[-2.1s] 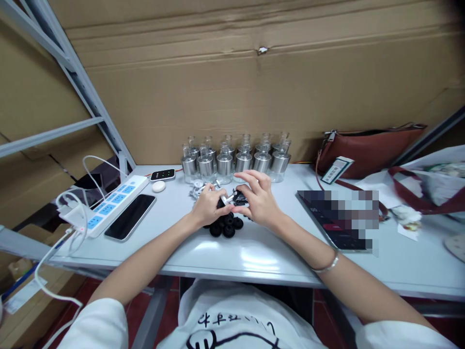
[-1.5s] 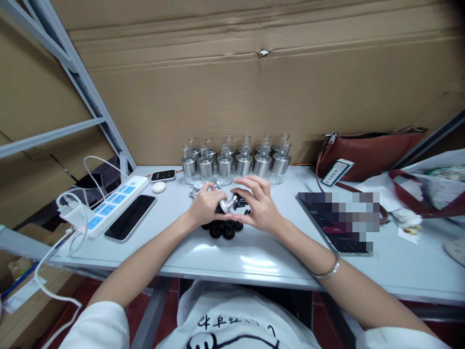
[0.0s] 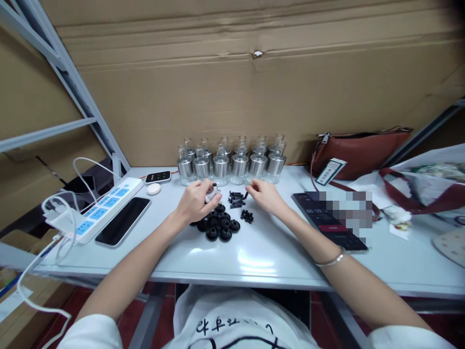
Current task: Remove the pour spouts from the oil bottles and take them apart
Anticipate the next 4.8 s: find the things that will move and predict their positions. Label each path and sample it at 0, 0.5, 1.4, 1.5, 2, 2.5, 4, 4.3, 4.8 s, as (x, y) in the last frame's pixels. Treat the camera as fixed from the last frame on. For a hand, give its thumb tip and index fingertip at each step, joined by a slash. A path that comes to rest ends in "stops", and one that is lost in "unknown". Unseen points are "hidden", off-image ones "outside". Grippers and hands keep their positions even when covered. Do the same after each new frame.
silver pour spout: (212, 195) (216, 196) (222, 199) (222, 199) (220, 199) (222, 202) (224, 202) (222, 199) hidden
left hand: (220, 195)/(215, 195) (224, 197)/(229, 191) (224, 197)/(224, 196) (224, 197)/(223, 196) (225, 197)/(224, 197) (228, 202)/(226, 202) (229, 202)/(228, 200) (227, 200)/(227, 198) (226, 197)/(226, 195)
right hand: (249, 186)/(250, 192) (240, 192)/(244, 201) (228, 202)/(230, 204) (228, 202)/(231, 204) (239, 199)/(239, 202) (231, 202)/(227, 200) (241, 194)/(240, 195) (245, 203)/(254, 201) (250, 206)/(250, 209)

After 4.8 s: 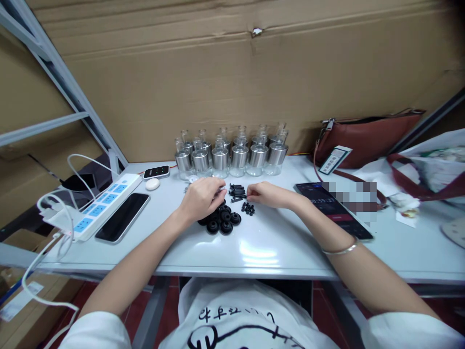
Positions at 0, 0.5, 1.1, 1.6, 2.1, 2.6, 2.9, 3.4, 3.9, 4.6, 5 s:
silver pour spout: hidden hidden hidden (224, 192) (223, 192) (223, 194) (224, 194) (225, 197) (217, 196) (214, 195) (215, 192)
left hand: (225, 190)/(225, 188) (224, 189)/(224, 187) (225, 191)/(224, 189) (225, 189)/(225, 185) (223, 186)/(224, 183) (222, 187)/(223, 184) (223, 190)/(225, 187) (227, 197)/(220, 198) (216, 181)/(204, 196) (219, 178)/(200, 191) (216, 181)/(204, 193)
right hand: (250, 198)/(251, 202) (254, 197)/(251, 199) (262, 200)/(250, 205) (255, 198)/(240, 202) (253, 200)/(240, 206) (252, 202)/(241, 212) (231, 189)/(223, 193) (231, 186)/(236, 194) (223, 194)/(231, 197) (221, 200)/(232, 201) (225, 191)/(232, 194)

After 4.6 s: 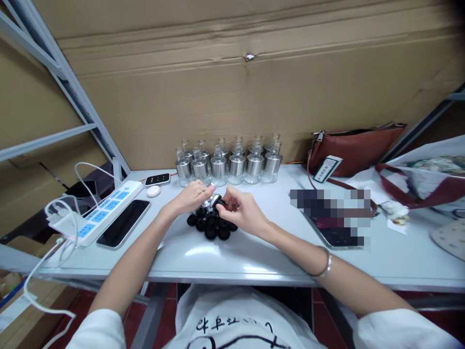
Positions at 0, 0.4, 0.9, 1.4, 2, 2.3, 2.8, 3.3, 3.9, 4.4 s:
left hand: (217, 186)/(199, 198) (213, 188)/(203, 200) (218, 193)/(207, 203) (207, 181)/(192, 194) (199, 183)/(197, 186) (203, 187)/(201, 185) (204, 186)/(204, 185) (204, 185)/(204, 182) (202, 148)/(205, 139) (204, 147)/(205, 141)
right hand: (219, 207)/(229, 207) (222, 198)/(229, 200) (223, 196)/(232, 203) (223, 207)/(230, 214) (228, 200)/(219, 194) (221, 209)/(215, 205) (223, 208)/(215, 208) (223, 205)/(217, 203) (212, 144)/(217, 138) (212, 150)/(216, 147)

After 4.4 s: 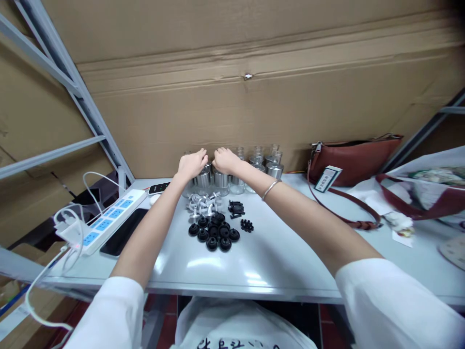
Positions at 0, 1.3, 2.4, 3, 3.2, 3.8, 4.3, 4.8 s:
left hand: (206, 157)/(207, 151) (230, 166)/(224, 150) (229, 158)/(222, 150) (210, 166)/(203, 151) (210, 171)/(204, 151) (208, 163)/(203, 144) (191, 203)/(188, 208) (197, 209)/(191, 211)
right hand: (214, 161)/(217, 157) (224, 148)/(234, 145) (254, 146)/(264, 150) (233, 170)/(234, 146) (233, 175)/(230, 148) (217, 176)/(211, 157) (239, 190)/(232, 186) (244, 195)/(234, 184)

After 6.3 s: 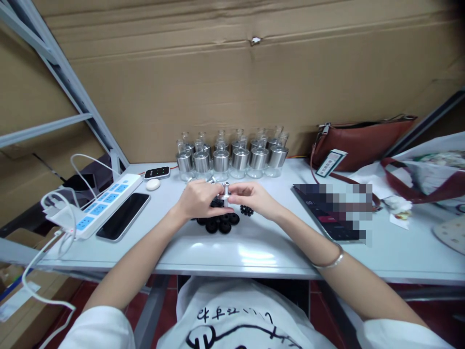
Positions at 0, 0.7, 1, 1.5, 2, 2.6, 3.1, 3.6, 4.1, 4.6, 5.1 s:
silver pour spout: (226, 195) (227, 198) (226, 199) (226, 197) (228, 200) (230, 204) (229, 202) (229, 202) (227, 200) (237, 187) (240, 184)
small black pin: hidden hidden hidden (239, 200) (235, 186) (232, 190) (230, 189) (230, 189) (229, 187) hidden hidden
left hand: (233, 211)/(220, 196) (234, 212)/(215, 202) (233, 211)/(213, 203) (233, 209)/(213, 202) (230, 209)/(218, 205) (232, 212)/(219, 207) (231, 210)/(220, 204) (232, 210)/(220, 204) (232, 210)/(221, 202) (229, 219)/(219, 210) (227, 217)/(224, 209)
right hand: (227, 199)/(221, 196) (237, 193)/(242, 198) (241, 202)/(241, 203) (241, 200)/(241, 200) (238, 182)/(236, 183) (233, 187)/(239, 192) (234, 188)/(233, 196) (233, 189)/(234, 197) (232, 192)/(230, 198) (238, 181)/(239, 186) (241, 177)/(242, 182)

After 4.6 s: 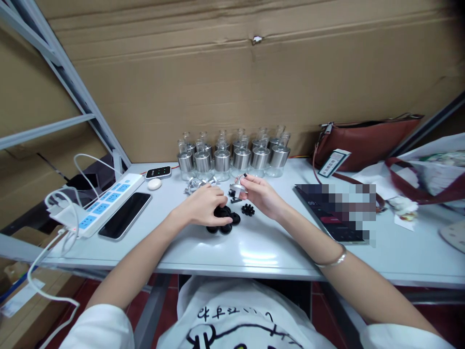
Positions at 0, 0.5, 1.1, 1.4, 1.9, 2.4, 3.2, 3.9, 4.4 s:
silver pour spout: (238, 187) (241, 184) (244, 181) (243, 181) (246, 174) (240, 179) (240, 179) hidden hidden
round black cap: (222, 211) (224, 211) (230, 186) (231, 185) (232, 187) (232, 185) (234, 185) (227, 190) (227, 190)
left hand: (230, 219)/(220, 210) (228, 217)/(225, 209) (226, 192)/(224, 187) (225, 190)/(224, 190) (225, 190)/(226, 192) (224, 190)/(225, 192) (227, 192)/(226, 186) (222, 197)/(231, 181) (228, 198)/(227, 183)
right hand: (239, 181)/(240, 186) (242, 177)/(243, 182) (246, 175)/(244, 178) (247, 174)/(245, 178) (247, 171)/(246, 174) (241, 176)/(239, 178) (240, 178)/(239, 179) (230, 193)/(232, 182) (232, 196)/(229, 187)

